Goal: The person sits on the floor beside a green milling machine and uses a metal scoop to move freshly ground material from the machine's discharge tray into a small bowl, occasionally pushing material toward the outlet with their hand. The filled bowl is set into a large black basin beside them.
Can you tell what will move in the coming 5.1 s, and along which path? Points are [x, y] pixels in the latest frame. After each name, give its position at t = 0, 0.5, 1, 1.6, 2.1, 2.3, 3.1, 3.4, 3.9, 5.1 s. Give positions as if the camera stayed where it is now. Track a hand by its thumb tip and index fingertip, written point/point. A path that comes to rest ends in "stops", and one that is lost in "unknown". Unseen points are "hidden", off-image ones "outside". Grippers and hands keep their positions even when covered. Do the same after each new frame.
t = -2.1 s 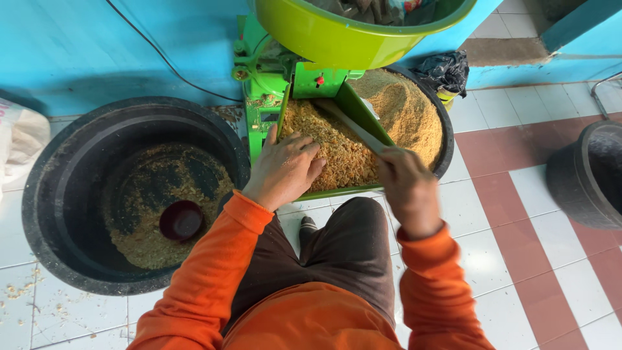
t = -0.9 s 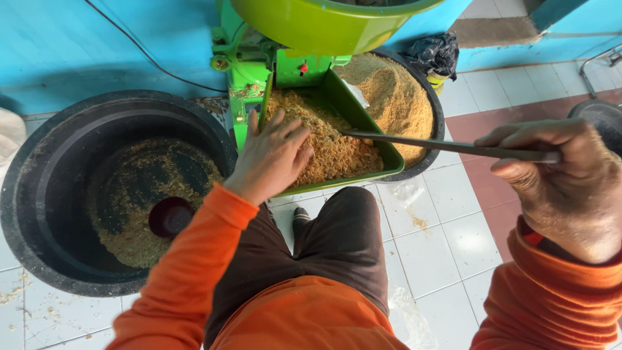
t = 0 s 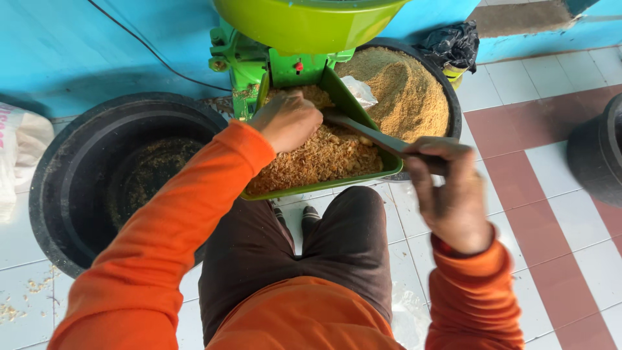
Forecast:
long-handled metal scoop: [379, 137] [358, 130] [359, 129] [348, 121] [338, 123] [333, 120] [344, 120] [379, 145] [342, 120] [379, 130]
left hand: [307, 127]/[307, 129] [307, 88]/[303, 91] [274, 103]/[284, 103] [256, 135]/[262, 133] [262, 101]/[270, 101] [268, 85]/[273, 90] [277, 96]/[276, 94] [299, 86]/[296, 83] [297, 152]/[298, 142] [314, 170]/[316, 146]
right hand: [409, 158]/[426, 148] [378, 157]/[388, 147] [383, 160]/[392, 154] [367, 150]/[371, 144] [359, 151]/[362, 144] [348, 148]/[350, 142] [353, 149]/[354, 140] [417, 186]/[421, 178] [357, 152]/[359, 144] [419, 148]/[425, 138]

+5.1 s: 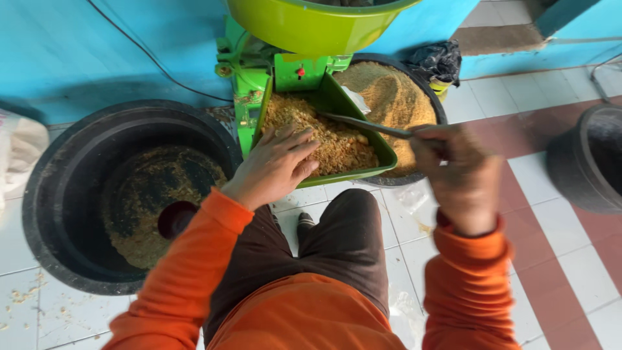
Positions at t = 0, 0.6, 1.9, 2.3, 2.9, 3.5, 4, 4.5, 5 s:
long-handled metal scoop: [377, 127] [379, 140] [335, 117] [399, 144] [355, 128] [330, 118] [380, 131] [385, 128] [385, 136]
left hand: [315, 168]/[317, 146] [308, 155]/[309, 137] [302, 153]/[303, 134] stops
right hand: [414, 143]/[419, 133] [410, 155]/[420, 150] [349, 138]/[349, 132] [445, 163]/[449, 157] [383, 150]/[387, 145] [341, 138]/[345, 136] [413, 148]/[410, 137] [415, 141]/[422, 133] [404, 145]/[415, 141]

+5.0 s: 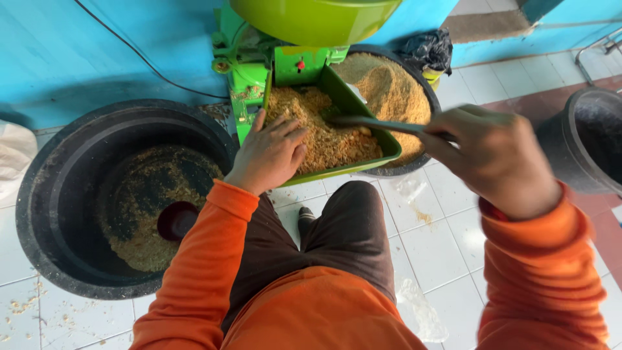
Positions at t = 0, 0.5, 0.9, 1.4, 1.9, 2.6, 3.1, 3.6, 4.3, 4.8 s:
long-handled metal scoop: [391, 125] [336, 112] [332, 107] [431, 123] [449, 130] [372, 120] [360, 121] [348, 116] [330, 107] [333, 111]
right hand: [411, 134]/[421, 130] [355, 132]/[359, 132] [343, 128]/[347, 122] [486, 122]/[481, 116] [504, 133]/[497, 127] [404, 143]/[407, 138] [384, 147]/[383, 141] [374, 141]/[374, 139] [339, 128]/[340, 128] [355, 132]/[355, 127]

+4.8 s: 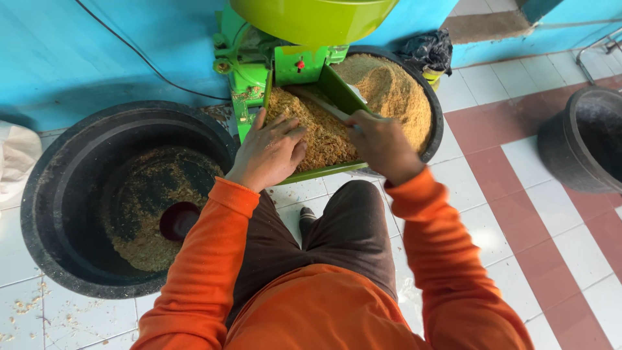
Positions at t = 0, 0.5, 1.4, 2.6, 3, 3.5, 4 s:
long-handled metal scoop: [332, 110] [393, 119] [361, 120] [332, 106] [413, 123] [405, 128] [378, 123]
right hand: [354, 131]/[355, 125] [447, 123]/[448, 116] [395, 144]/[393, 140] [346, 125]/[346, 121] [468, 152]/[458, 139] [466, 151]/[453, 134] [413, 150]/[410, 140]

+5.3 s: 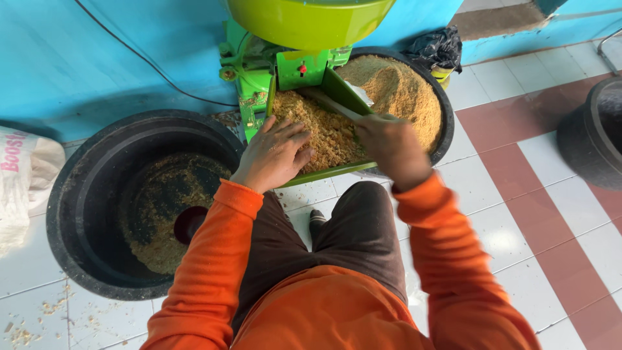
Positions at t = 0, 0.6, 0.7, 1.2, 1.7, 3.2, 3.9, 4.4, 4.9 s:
long-handled metal scoop: [343, 110] [380, 132] [375, 127] [353, 117] [343, 116] [336, 106] [339, 111] [333, 109] [396, 127]
right hand: [356, 130]/[356, 125] [416, 150]/[412, 135] [405, 150]/[405, 141] [376, 140]/[375, 133] [364, 138]/[364, 136] [351, 124]/[352, 121] [356, 132]/[356, 125] [346, 130]/[348, 124] [449, 145]/[448, 121]

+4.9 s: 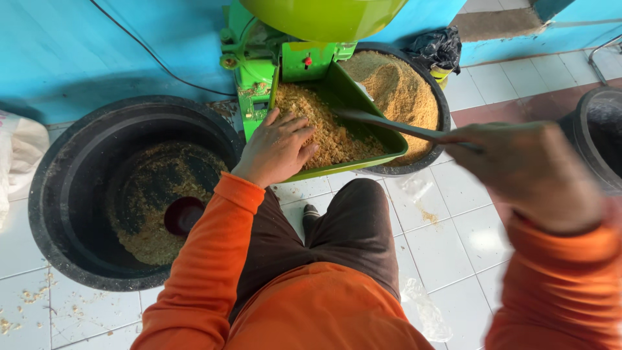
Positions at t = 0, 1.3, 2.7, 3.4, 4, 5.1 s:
long-handled metal scoop: [403, 127] [385, 130] [374, 134] [368, 127] [360, 119] [393, 141]
left hand: [313, 148]/[311, 130] [328, 142]/[334, 143] [296, 109]/[300, 100] [379, 158]/[382, 150] [360, 145]/[369, 138] [331, 73]/[333, 58]
right hand: [456, 148]/[456, 124] [405, 155]/[407, 145] [400, 163]/[402, 153] [392, 161]/[395, 152] [375, 148]/[378, 143] [431, 170]/[447, 169]

